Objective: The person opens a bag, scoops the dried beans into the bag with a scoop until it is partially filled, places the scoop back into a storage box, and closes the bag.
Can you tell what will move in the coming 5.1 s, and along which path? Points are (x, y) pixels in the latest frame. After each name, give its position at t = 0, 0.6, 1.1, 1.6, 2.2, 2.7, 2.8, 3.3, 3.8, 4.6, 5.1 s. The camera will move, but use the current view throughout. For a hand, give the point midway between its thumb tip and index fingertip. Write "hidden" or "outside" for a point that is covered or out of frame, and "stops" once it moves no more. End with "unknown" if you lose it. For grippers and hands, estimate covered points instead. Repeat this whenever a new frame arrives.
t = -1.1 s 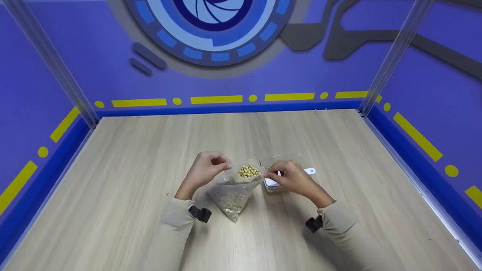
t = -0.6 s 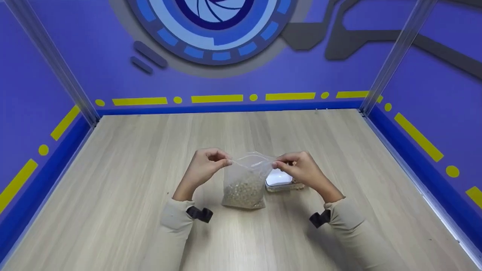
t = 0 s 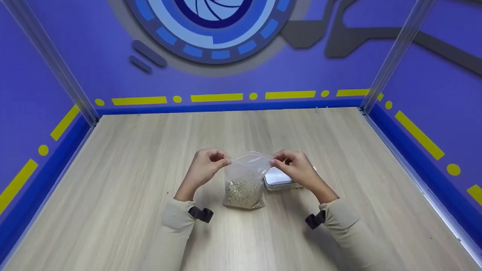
left hand: (233, 164) (233, 164) (235, 165) (235, 165) (239, 165) (239, 164) (239, 165) (240, 165) (242, 165) (244, 167) (239, 166)
right hand: (274, 165) (273, 166) (270, 167) (269, 168) (268, 168) (265, 167) (264, 168) (264, 167) (263, 168) (261, 168) (254, 166)

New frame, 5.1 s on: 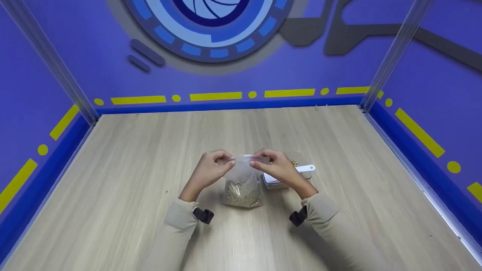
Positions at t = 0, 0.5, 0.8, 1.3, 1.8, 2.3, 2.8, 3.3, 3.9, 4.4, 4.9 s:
clear zip bag of dried beans: (242, 182) (243, 183) (243, 183) (243, 183) (243, 183) (243, 182) (243, 183) (243, 182) (236, 178) (230, 173) (230, 172)
left hand: (238, 165) (239, 165) (239, 165) (240, 165) (239, 165) (240, 165) (238, 164) (233, 163) (225, 154) (219, 147) (216, 148)
right hand: (253, 165) (249, 165) (249, 165) (249, 165) (251, 165) (253, 165) (256, 163) (261, 163) (258, 160) (253, 156) (253, 151)

